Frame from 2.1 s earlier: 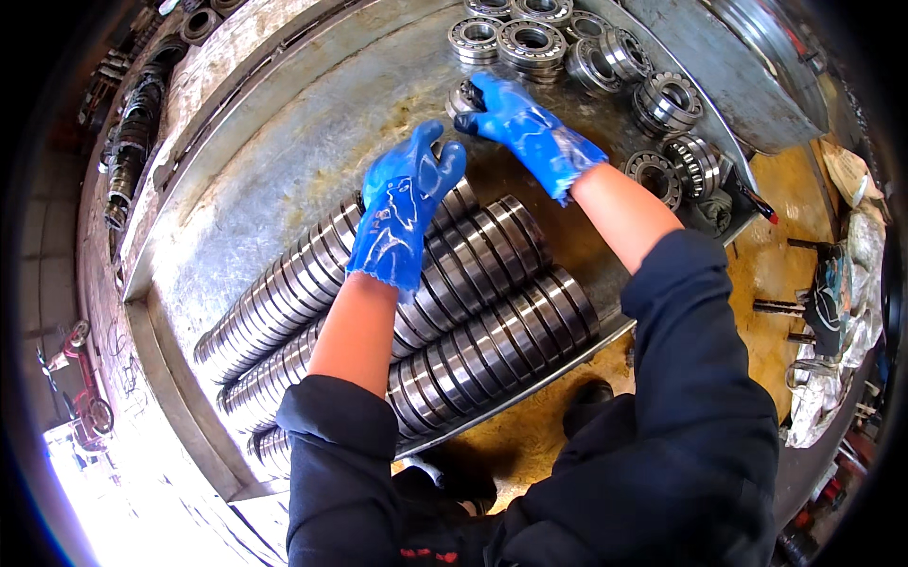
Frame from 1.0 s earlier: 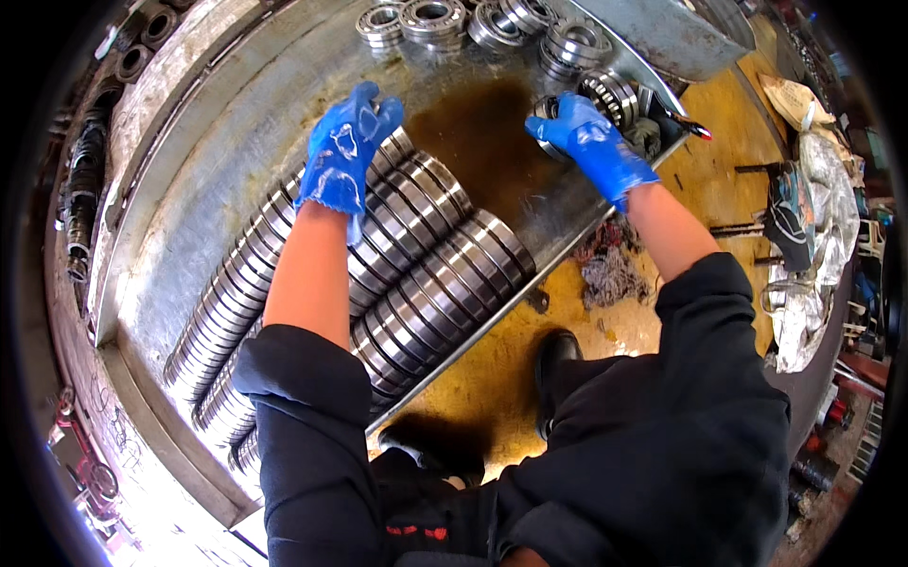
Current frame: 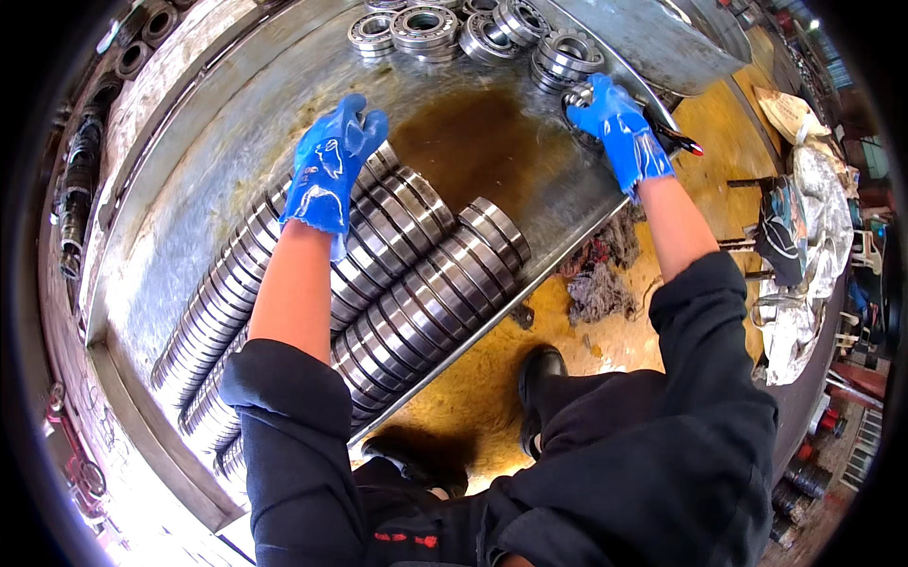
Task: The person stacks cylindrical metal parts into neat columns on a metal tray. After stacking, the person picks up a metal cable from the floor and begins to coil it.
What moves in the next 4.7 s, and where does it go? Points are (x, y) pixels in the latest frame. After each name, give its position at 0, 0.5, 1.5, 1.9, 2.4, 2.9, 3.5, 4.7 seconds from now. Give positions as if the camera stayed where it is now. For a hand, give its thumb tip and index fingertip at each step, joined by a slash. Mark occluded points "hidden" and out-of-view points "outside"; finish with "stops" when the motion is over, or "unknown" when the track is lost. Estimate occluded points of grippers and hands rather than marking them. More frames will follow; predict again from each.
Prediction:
steel roller bearing: (585, 111) (463, 118) (414, 109) (407, 148) (449, 177) stops
steel roller bearing: (487, 40) (487, 40) (487, 40) (487, 40) (487, 40) (488, 35) (392, 131) (400, 134)
steel roller bearing: (572, 54) (572, 54) (572, 54) (572, 54) (572, 54) (572, 54) (572, 54) (529, 141)
left hand: (375, 117)/(358, 103) (376, 114)/(359, 103) (376, 115)/(357, 103) (373, 111)/(359, 104) (384, 113)/(363, 102) (385, 118)/(363, 105) (364, 97)/(358, 90) (389, 103)/(370, 92)
right hand: (572, 104)/(590, 80) (474, 139)/(458, 104) (411, 99)/(421, 109) (422, 127)/(405, 140) (451, 156)/(446, 172) (471, 57)/(498, 31) (380, 114)/(381, 129) (558, 148)/(561, 104)

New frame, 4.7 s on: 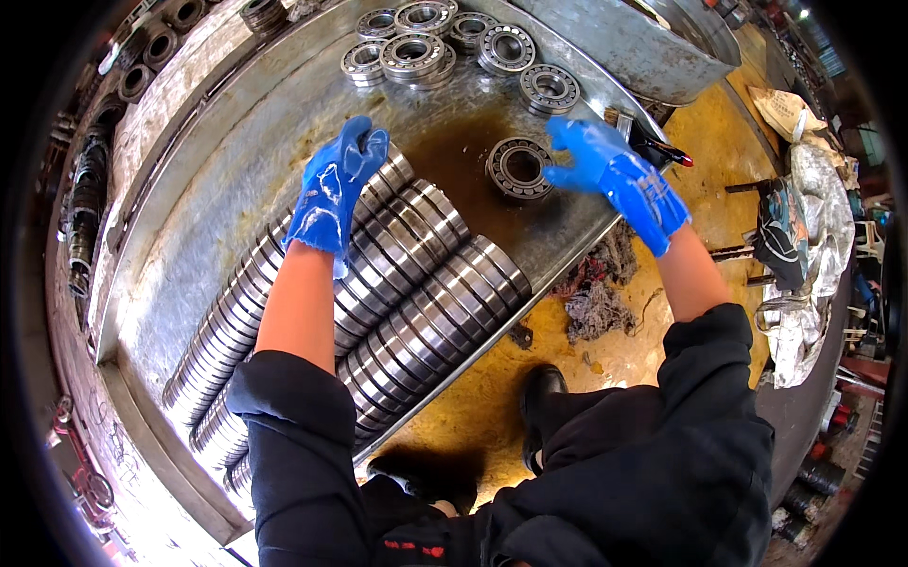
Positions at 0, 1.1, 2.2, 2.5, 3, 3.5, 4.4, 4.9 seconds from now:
steel roller bearing: (519, 167) (523, 248) (523, 248) (523, 248) (523, 248) (523, 248) (523, 248) hidden
steel roller bearing: (411, 54) (411, 54) (431, 166) (466, 189) stops
steel roller bearing: (506, 50) (506, 50) (506, 50) (506, 50) (499, 43) (438, 83) (414, 137) (385, 151)
steel roller bearing: (549, 89) (549, 89) (549, 89) (549, 89) (549, 89) (549, 89) (542, 96) (541, 229)
left hand: (382, 136)/(364, 124) (380, 137)/(362, 126) (384, 138)/(365, 127) (385, 136)/(368, 125) (380, 141)/(363, 127) (386, 140)/(369, 126) (400, 134)/(386, 110) (405, 141)/(383, 114)
right hand: (548, 172)/(550, 127) (475, 160)/(480, 127) (431, 139)/(425, 148) (468, 164)/(454, 181) (475, 61)/(502, 46) (439, 100)/(446, 108) (521, 110)/(534, 101) (537, 225)/(543, 226)

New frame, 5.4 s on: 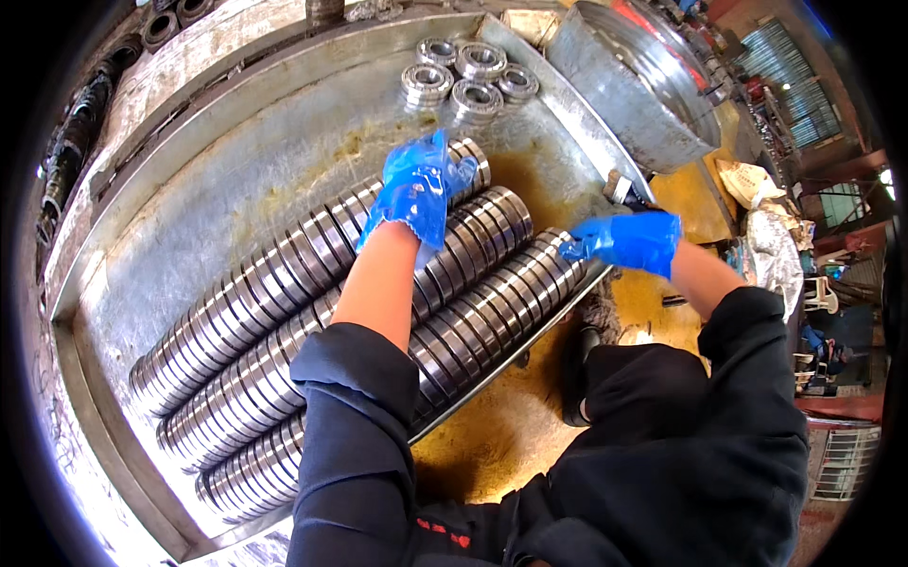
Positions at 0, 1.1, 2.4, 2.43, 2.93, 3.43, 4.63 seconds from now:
steel roller bearing: (472, 163) (491, 152) (484, 159) (485, 158) (488, 153) (483, 160) hidden
steel roller bearing: (477, 99) (494, 178) (519, 210) stops
steel roller bearing: (481, 60) (481, 60) (469, 65) (472, 70) (485, 156) stops
left hand: (466, 166)/(442, 135) (439, 142)/(421, 141) (462, 134)/(444, 140) (461, 135)/(443, 141) (456, 125)/(444, 127) (453, 124)/(440, 128) (472, 138)/(461, 127)
right hand: (566, 254)/(570, 250) (496, 186)/(484, 197) (465, 89)/(471, 75) (464, 92)/(471, 79) (472, 162)/(470, 162) (477, 138)/(461, 145) (492, 91)/(504, 78)

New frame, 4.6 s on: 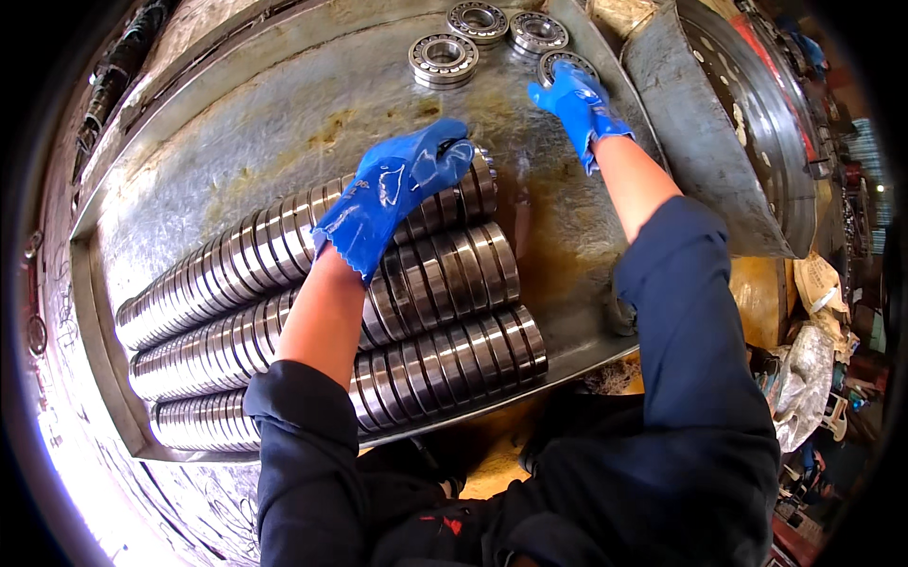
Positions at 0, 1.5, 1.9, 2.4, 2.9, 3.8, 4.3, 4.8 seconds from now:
steel roller bearing: (478, 184) (479, 186) (480, 180) (473, 180) (478, 188) (457, 180) hidden hidden
steel roller bearing: (566, 74) (554, 322) stops
steel roller bearing: (443, 60) (436, 66) (540, 173) (528, 250) stops
steel roller bearing: (478, 21) (478, 21) (478, 21) (478, 21) (468, 33) (488, 171) (494, 174) (497, 172)
steel roller bearing: (538, 34) (538, 34) (538, 34) (538, 34) (538, 34) (538, 34) (538, 34) (528, 90)
left hand: (462, 149)/(460, 129) (464, 151)/(456, 134) (461, 147)/(453, 127) (461, 148)/(450, 133) (467, 153)/(449, 141) (458, 130)/(450, 112) (500, 156)/(486, 127) (495, 151)/(474, 121)
right hand: (537, 82)/(559, 69) (425, 89)/(439, 67) (524, 162)/(524, 171) (525, 205)/(524, 221) (456, 56)/(467, 34) (480, 157)/(473, 161) (544, 62)/(560, 44) (509, 108)/(525, 87)

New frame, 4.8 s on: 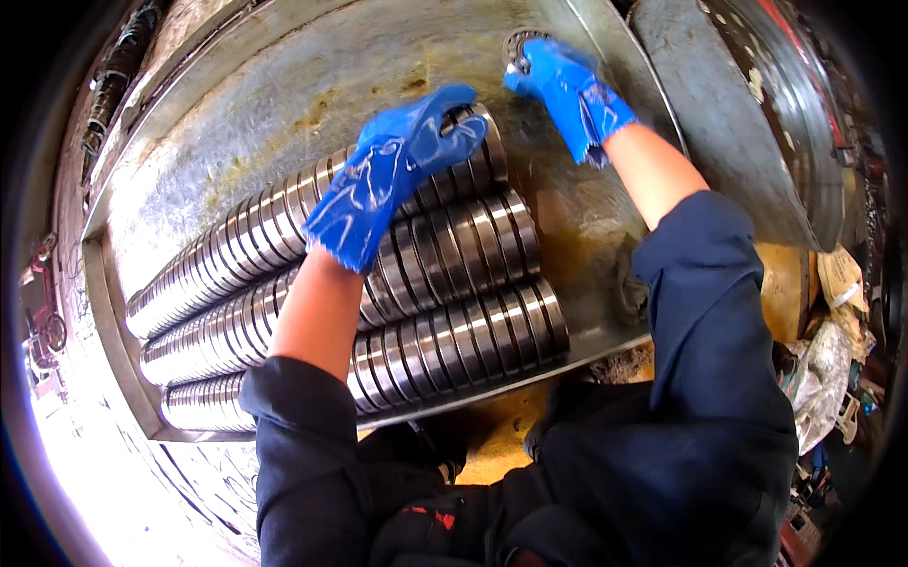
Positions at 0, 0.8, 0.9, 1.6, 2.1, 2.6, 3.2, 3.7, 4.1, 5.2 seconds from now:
steel roller bearing: (526, 55) (578, 319) (579, 314) (573, 307) (573, 307) (573, 307) hidden hidden hidden hidden
left hand: (483, 122)/(463, 90) (479, 119)/(452, 95) (476, 121)/(453, 97) (448, 79)/(434, 65) (594, 127)/(573, 91) (548, 264)/(556, 243) (275, 523)/(276, 493) (163, 474)/(175, 491) (211, 556)/(226, 562) outside
right hand: (509, 75)/(526, 52) (567, 300)/(573, 307) (575, 294)/(584, 286) (628, 192)/(608, 192) (647, 237)/(628, 228) (551, 351)/(507, 343) (657, 501)/(627, 471) outside (758, 515)/(742, 513) outside

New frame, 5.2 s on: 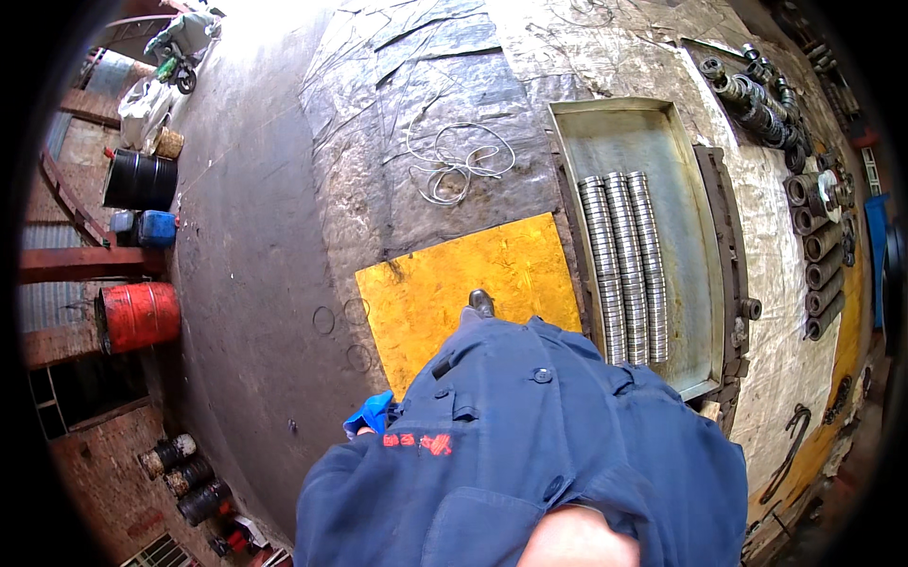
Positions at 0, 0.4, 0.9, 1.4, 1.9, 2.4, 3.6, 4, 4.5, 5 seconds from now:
tangled steel cable: (443, 181) (443, 181) (443, 181) (443, 181) (443, 181) (430, 162) (328, 39) outside outside outside
looped steel cable: (482, 145) (482, 145) (482, 145) (482, 145) (482, 145) (481, 133) (663, 31) (633, 11) outside outside
left hand: (395, 414)/(389, 421) (371, 383)/(365, 391) (357, 313)/(348, 325) (393, 212)/(380, 220) (410, 153)/(406, 157) (414, 138)/(417, 142) (220, 35)/(227, 24) outside outside outside
right hand: (613, 353)/(612, 362) (591, 339)/(592, 349) (608, 265)/(612, 274) (546, 182)/(549, 192) (517, 165)/(522, 179) (503, 131)/(499, 135) outside outside outside outside

